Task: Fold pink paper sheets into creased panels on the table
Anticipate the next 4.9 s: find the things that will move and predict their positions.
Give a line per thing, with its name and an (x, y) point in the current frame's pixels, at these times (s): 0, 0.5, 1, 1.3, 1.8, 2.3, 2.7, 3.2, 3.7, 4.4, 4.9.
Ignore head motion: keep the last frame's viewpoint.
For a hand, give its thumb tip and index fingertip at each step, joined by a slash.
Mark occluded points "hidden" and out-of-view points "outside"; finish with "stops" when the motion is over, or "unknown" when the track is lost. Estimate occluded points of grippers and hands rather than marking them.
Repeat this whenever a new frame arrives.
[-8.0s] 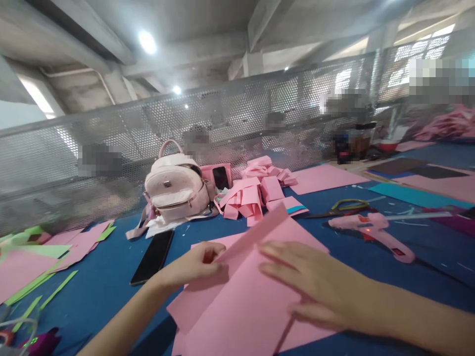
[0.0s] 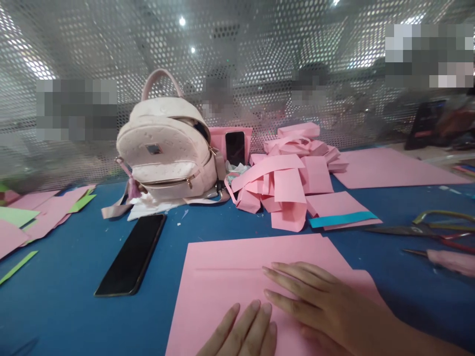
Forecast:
folded pink paper sheet: (278, 307) (280, 309) (280, 308) (282, 309) (283, 321) (287, 324) (274, 320) (285, 325) (290, 333) (297, 337) (291, 333)
right hand: (299, 329)/(266, 295) (303, 325)/(269, 294) (305, 331)/(271, 293) (305, 329)/(270, 291) (296, 325)/(262, 292) (247, 299)/(225, 277) (200, 299)/(187, 273) (218, 304)/(202, 276) (313, 303)/(288, 270) (359, 290)/(340, 265) (317, 319)/(313, 290)

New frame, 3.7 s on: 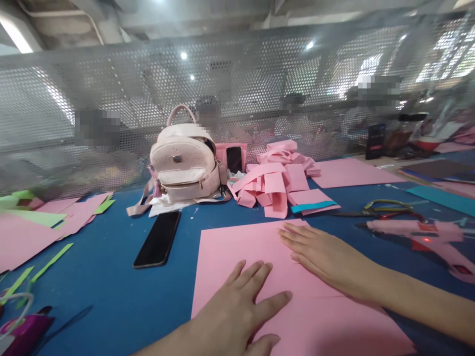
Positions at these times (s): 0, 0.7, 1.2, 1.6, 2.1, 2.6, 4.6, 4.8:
folded pink paper sheet: (278, 272) (283, 274) (279, 274) (272, 258) (275, 264) (279, 271) (279, 270) (283, 266)
left hand: (277, 345)/(292, 295) (263, 276)/(268, 281) (250, 269)/(250, 247) (248, 249)/(250, 251) (237, 272)/(247, 263) (271, 326)/(276, 274) (230, 323)/(228, 271) (251, 293)/(258, 252)
right hand: (292, 254)/(277, 240) (321, 245)/(312, 234) (295, 262)/(292, 246) (290, 245)/(288, 246) (305, 266)/(285, 260) (306, 307)/(275, 273) (361, 310)/(346, 253) (338, 294)/(313, 245)

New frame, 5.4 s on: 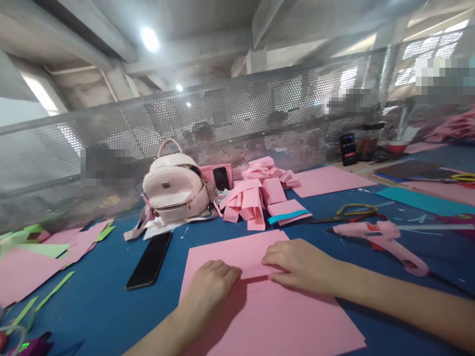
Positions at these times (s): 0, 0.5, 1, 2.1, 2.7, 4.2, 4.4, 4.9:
folded pink paper sheet: (251, 270) (248, 268) (248, 268) (235, 237) (234, 239) (221, 232) (226, 239) (229, 266)
left hand: (234, 283)/(240, 281) (232, 263)/(229, 272) (200, 269)/(201, 273) (239, 231)/(238, 227) (237, 231)/(237, 225) (223, 224)/(217, 216) (230, 230)/(225, 221) (260, 324)/(266, 315)
right hand: (271, 272)/(267, 270) (268, 256)/(265, 260) (298, 247)/(294, 253) (256, 272)/(246, 266) (246, 261)/(236, 255) (259, 244)/(255, 233) (255, 264)/(249, 254) (274, 260)/(273, 256)

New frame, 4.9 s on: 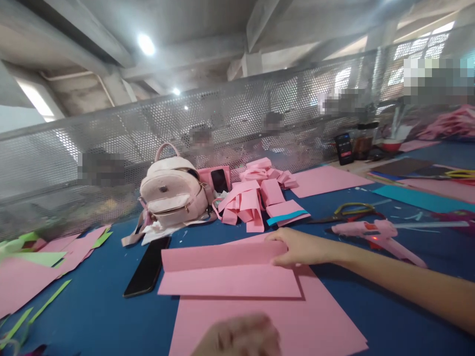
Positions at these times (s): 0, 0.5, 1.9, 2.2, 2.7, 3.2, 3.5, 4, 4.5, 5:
folded pink paper sheet: (229, 269) (240, 273) (240, 280) (240, 272) (241, 279) (238, 294) (241, 293) (241, 296) (241, 291) (240, 272)
left hand: (260, 328)/(266, 319) (223, 271)/(223, 275) (242, 291)/(252, 279) (229, 271)/(236, 265) (227, 272)/(233, 264) (221, 299)/(233, 285) (239, 336)/(228, 288) outside/(196, 309) (212, 317)/(219, 306) (230, 258)/(234, 267)
right hand: (274, 262)/(272, 257) (285, 251)/(279, 256) (307, 306)/(286, 257) (296, 282)/(280, 252) (290, 252)/(288, 258) (260, 317)/(238, 286) (262, 343)/(240, 279) (294, 335)/(271, 271) (291, 291)/(274, 270) (287, 257)/(282, 262)

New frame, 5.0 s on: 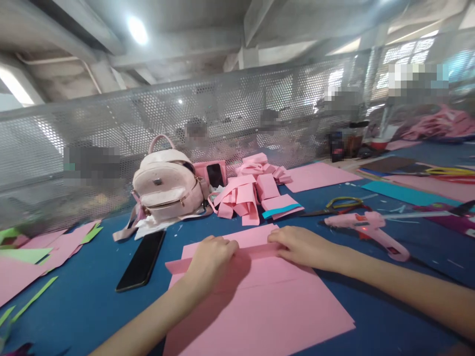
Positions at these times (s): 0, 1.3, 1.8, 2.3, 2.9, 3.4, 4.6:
folded pink paper sheet: (236, 263) (218, 265) (216, 268) (214, 271) (211, 283) stops
left hand: (226, 250)/(230, 259) (243, 245)/(245, 246) (249, 252)/(248, 257) (260, 252)/(254, 259) (259, 271)/(262, 274) (299, 323)/(280, 274) outside/(283, 285)
right hand: (282, 247)/(277, 253) (268, 240)/(278, 245) (275, 250)/(275, 252) (274, 250)/(271, 252) (283, 253)/(270, 262) (273, 264)/(264, 266) (158, 320)/(142, 294)

